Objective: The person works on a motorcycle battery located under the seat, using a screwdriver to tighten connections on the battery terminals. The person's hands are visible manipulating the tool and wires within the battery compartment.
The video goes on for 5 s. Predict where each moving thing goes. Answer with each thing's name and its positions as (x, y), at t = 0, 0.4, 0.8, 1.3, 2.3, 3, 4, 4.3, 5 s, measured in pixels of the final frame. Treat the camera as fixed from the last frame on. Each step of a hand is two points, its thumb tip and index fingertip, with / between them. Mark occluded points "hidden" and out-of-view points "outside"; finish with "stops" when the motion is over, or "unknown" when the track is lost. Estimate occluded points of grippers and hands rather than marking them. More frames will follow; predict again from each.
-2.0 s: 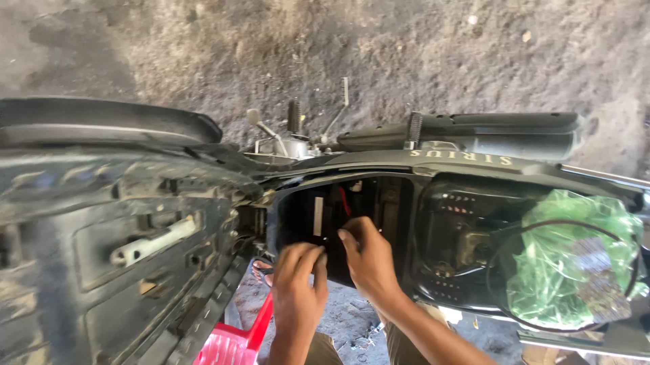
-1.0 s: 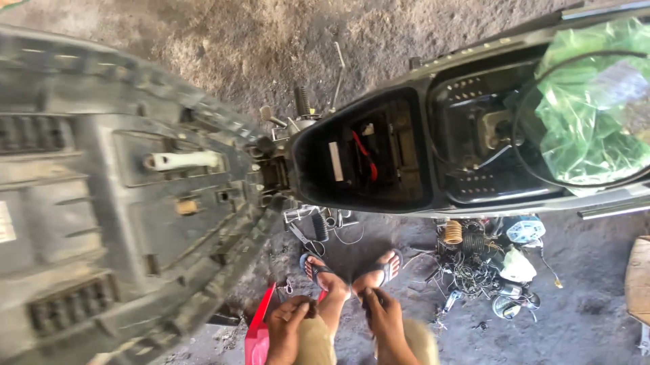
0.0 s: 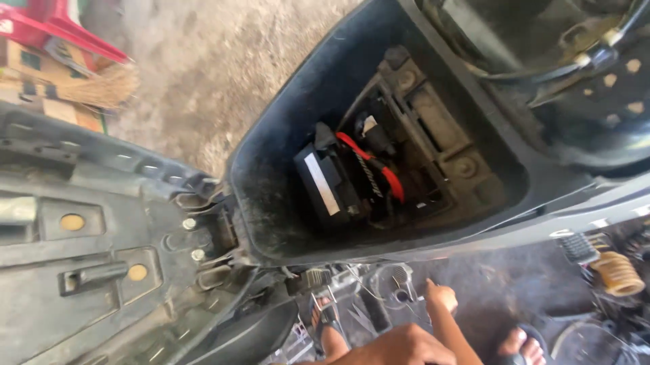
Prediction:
pen-shaped circuit test light with wire lead: hidden hidden (546, 311) outside (639, 22) (597, 21) (568, 30) (561, 39) (546, 51)
metal T-handle screwdriver: hidden hidden hidden hidden hidden (624, 158) (616, 149) (610, 147) (603, 154)
left hand: (385, 317)/(414, 347) outside (497, 342)/(482, 352) (517, 356)/(532, 342) (463, 68)/(464, 69) (455, 59)/(458, 55) (445, 64)/(450, 59) (441, 66)/(447, 68) (433, 73)/(441, 79)
right hand: (428, 278)/(441, 295) (449, 314)/(455, 324) (558, 303)/(570, 314) outside outside (635, 1)/(604, 12) (612, 11)/(582, 24) (614, 17)/(580, 30) (610, 28)/(575, 48)

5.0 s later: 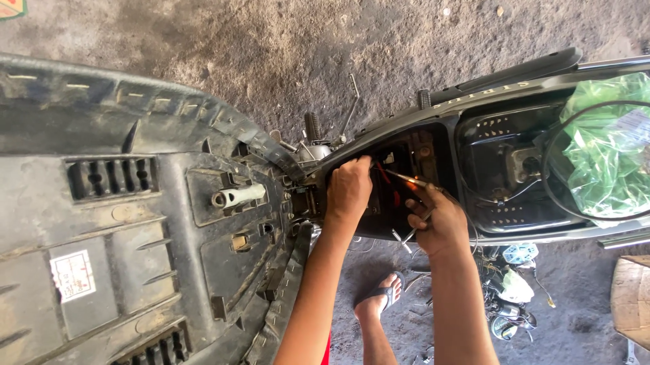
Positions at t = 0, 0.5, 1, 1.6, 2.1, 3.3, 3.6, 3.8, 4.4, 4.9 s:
pen-shaped circuit test light with wire lead: (412, 180) (409, 181) (410, 181) (423, 188) hidden (357, 299) (346, 290) hidden hidden hidden
metal T-handle screwdriver: (411, 234) (409, 233) (409, 233) (407, 243) hidden hidden hidden hidden hidden (453, 264)
left hand: (365, 161)/(367, 164) (362, 163)/(365, 166) (363, 164)/(366, 166) (366, 162)/(367, 165) (401, 176)/(396, 164) (331, 272)/(330, 275) (332, 294)/(328, 290) (332, 298)/(340, 297) (394, 321)/(394, 298) (412, 280)/(403, 268)
right hand: (434, 185)/(422, 182) (432, 186)/(419, 183) (434, 184)/(421, 184) (445, 197)/(435, 197) (420, 360)/(406, 357) (357, 295)/(355, 299) (352, 288)/(348, 293) (353, 292)/(352, 294) (396, 330)/(400, 320) (441, 271)/(436, 254)

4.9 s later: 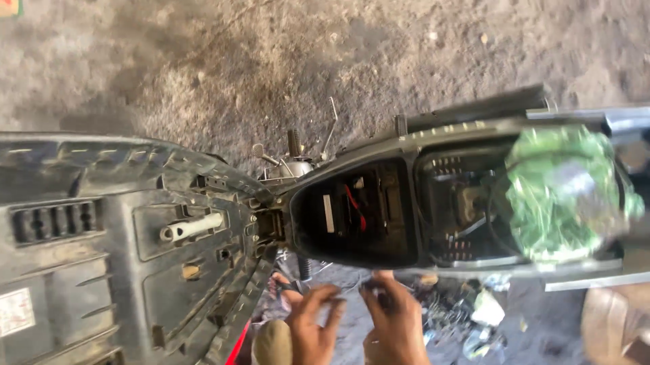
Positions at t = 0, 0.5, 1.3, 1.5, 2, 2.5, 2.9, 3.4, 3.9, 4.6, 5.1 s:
metal T-handle screwdriver: (381, 296) (353, 223) (354, 219) (354, 219) (357, 222) (358, 223) (358, 222) (359, 222) (358, 225) (360, 221) (350, 221)
left hand: (345, 307)/(340, 294) (310, 229)/(311, 216) (323, 234)/(324, 240) (330, 232)/(331, 241) (337, 232)/(333, 232) (340, 231)/(338, 228) (343, 234)/(339, 230) (344, 233)/(340, 230) (343, 232)/(339, 230) (341, 224)/(328, 214) (344, 221)/(337, 221)
right hand: (369, 301)/(367, 285) (345, 229)/(346, 224) (339, 227)/(340, 226) (341, 226)/(341, 225) (345, 228)/(344, 226) (347, 226)/(347, 224) (347, 227)/(347, 226) (347, 228)/(348, 226) (348, 229)/(348, 226) (351, 224)/(350, 223) (350, 221)/(347, 219)

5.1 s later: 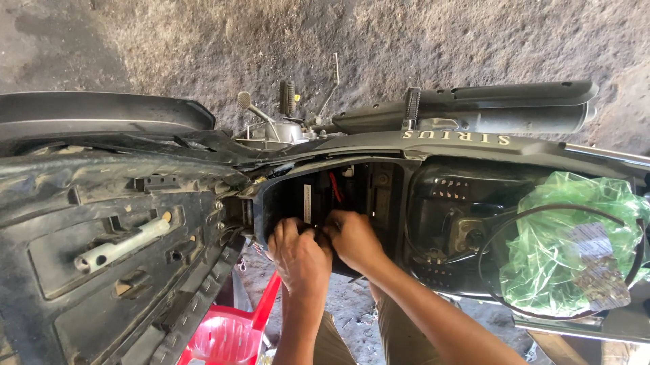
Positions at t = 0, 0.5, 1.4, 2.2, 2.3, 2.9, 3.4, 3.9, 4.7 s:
metal T-handle screwdriver: (329, 227) (327, 228) (323, 228) (320, 229) (318, 228) (323, 232) (324, 234) stops
left hand: (320, 236)/(311, 234) (313, 240)/(312, 236) (312, 243)/(310, 238) (310, 240)/(306, 239) (308, 241)/(304, 237) (309, 256)/(304, 246) (342, 264)/(341, 242) (344, 256)/(345, 240) (346, 256)/(347, 252)
right hand: (328, 228)/(326, 224) (328, 226)/(331, 224) (340, 239)/(325, 229) (335, 239)/(328, 233) (338, 243)/(328, 231) (327, 238)/(325, 233) (342, 185)/(341, 194) (353, 242)/(345, 223) (377, 283)/(363, 250)

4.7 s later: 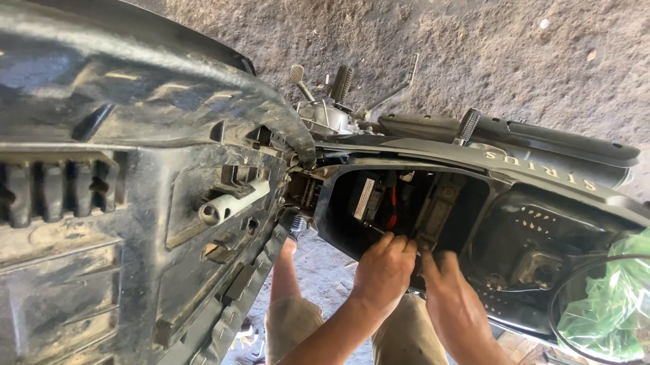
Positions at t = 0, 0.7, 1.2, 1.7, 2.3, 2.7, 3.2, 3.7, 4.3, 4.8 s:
metal T-handle screwdriver: (384, 233) (381, 233) (398, 243) (398, 236) (390, 227) (383, 228) (380, 234) (386, 232) stops
left hand: (407, 255)/(409, 252) (401, 253)/(404, 247) (364, 244)/(368, 221) (384, 247)/(371, 233) (384, 242)/(375, 221) (383, 242)/(370, 223) (378, 245)/(365, 222) (389, 211)/(358, 203) (388, 202)/(355, 194) (390, 203)/(357, 194)
right hand: (434, 288)/(427, 254) (434, 284)/(427, 251) (424, 263)/(427, 256) (427, 258)/(419, 249) (409, 241)/(390, 235) (400, 242)/(388, 229) (395, 247)/(383, 234) (400, 243)/(387, 238) (386, 239)/(385, 240) (397, 237)/(395, 239)

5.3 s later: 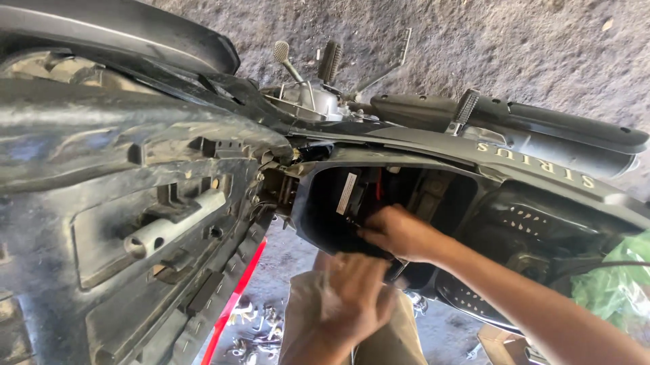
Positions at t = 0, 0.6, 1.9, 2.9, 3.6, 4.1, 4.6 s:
left hand: (396, 276)/(384, 261) (400, 269)/(393, 262) (350, 210)/(346, 207) (346, 210)/(344, 208) stops
right hand: (363, 236)/(368, 238) (377, 247)/(374, 240) (376, 236)/(377, 233) (390, 245)/(383, 227) (379, 233)/(373, 231) (387, 242)/(381, 234) (380, 249)/(378, 236)

